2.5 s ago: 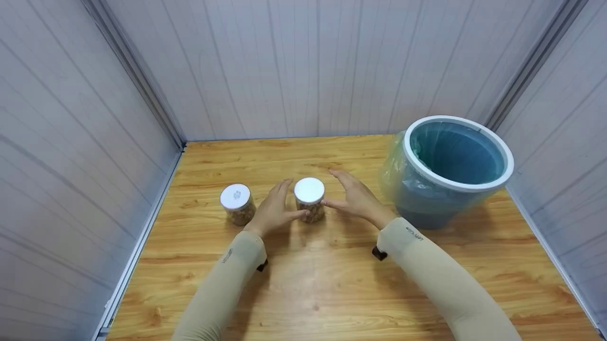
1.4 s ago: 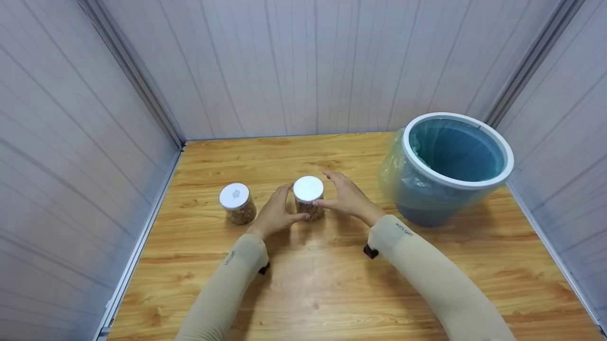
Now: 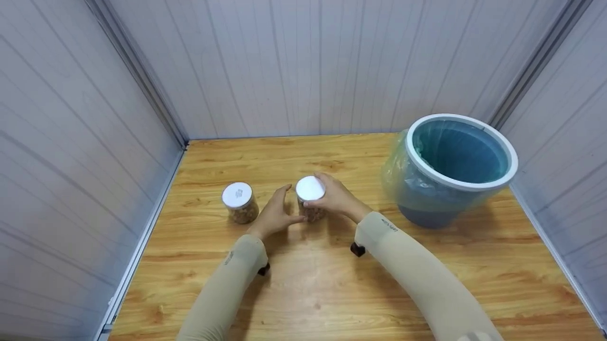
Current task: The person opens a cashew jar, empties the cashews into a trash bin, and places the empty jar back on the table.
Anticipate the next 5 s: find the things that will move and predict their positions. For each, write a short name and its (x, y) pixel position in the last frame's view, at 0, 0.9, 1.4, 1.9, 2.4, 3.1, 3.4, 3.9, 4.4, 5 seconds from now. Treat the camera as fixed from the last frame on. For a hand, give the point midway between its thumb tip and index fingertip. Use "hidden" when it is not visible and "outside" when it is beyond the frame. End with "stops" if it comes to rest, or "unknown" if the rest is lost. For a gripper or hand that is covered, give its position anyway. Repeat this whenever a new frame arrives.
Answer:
clear plastic cashew jar: (312, 208) (313, 206) (315, 202) (318, 199) (321, 199) (323, 200) (323, 201) (324, 201) stops
plain white jar lid: (310, 188) (317, 188) (325, 187) (332, 185) (335, 184) (336, 186) stops
left hand: (295, 198) (300, 199) (306, 199) (312, 198) (316, 199) (319, 201) (321, 201) (322, 203) (321, 205) (325, 209)
right hand: (306, 186) (311, 188) (319, 186) (325, 185) (329, 184) (330, 185) stops

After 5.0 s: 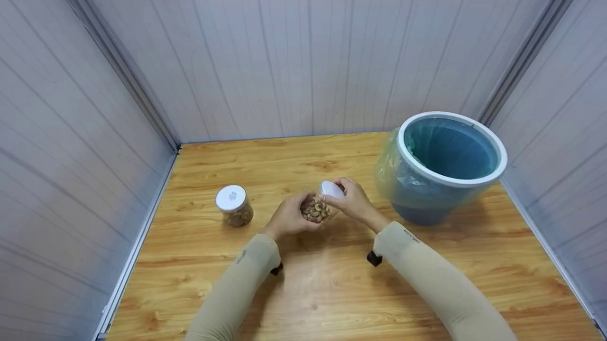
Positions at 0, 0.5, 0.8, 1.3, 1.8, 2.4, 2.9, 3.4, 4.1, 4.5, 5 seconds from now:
plain white jar lid: (332, 189) (333, 192) (332, 192) (331, 196) (330, 201) (330, 204) (331, 201) stops
right hand: (322, 189) (322, 191) (322, 192) (321, 195) (322, 201) (324, 204) (321, 191) (323, 196) (327, 202) (328, 203) (325, 192)

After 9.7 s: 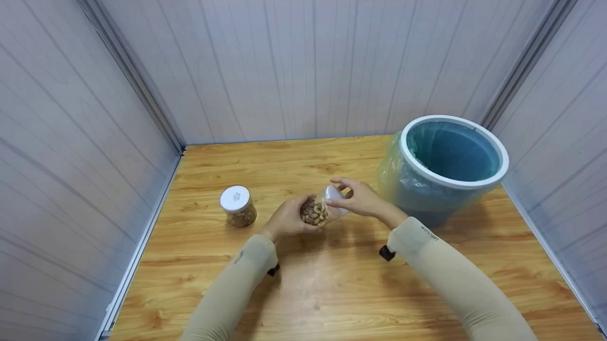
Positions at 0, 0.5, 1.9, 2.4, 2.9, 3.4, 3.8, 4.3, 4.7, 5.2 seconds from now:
right hand: (325, 190) (327, 194) (326, 198) (328, 194) (328, 202) (328, 203) (327, 204) (331, 202) (334, 201) (337, 199)

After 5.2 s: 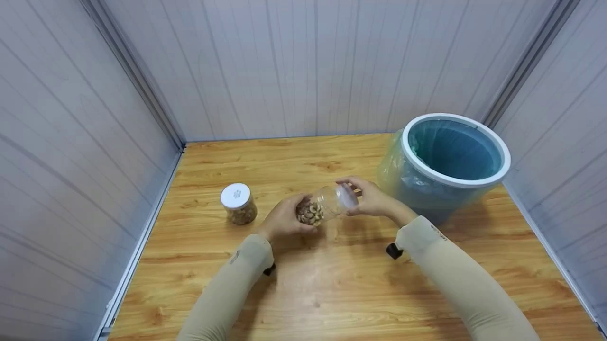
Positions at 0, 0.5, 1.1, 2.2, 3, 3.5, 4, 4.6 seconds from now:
plain white jar lid: (347, 197) (350, 195) (353, 193) (350, 205) (349, 214) (348, 217) stops
right hand: (337, 197) (340, 194) (343, 192) (342, 203) (341, 213) (341, 216) stops

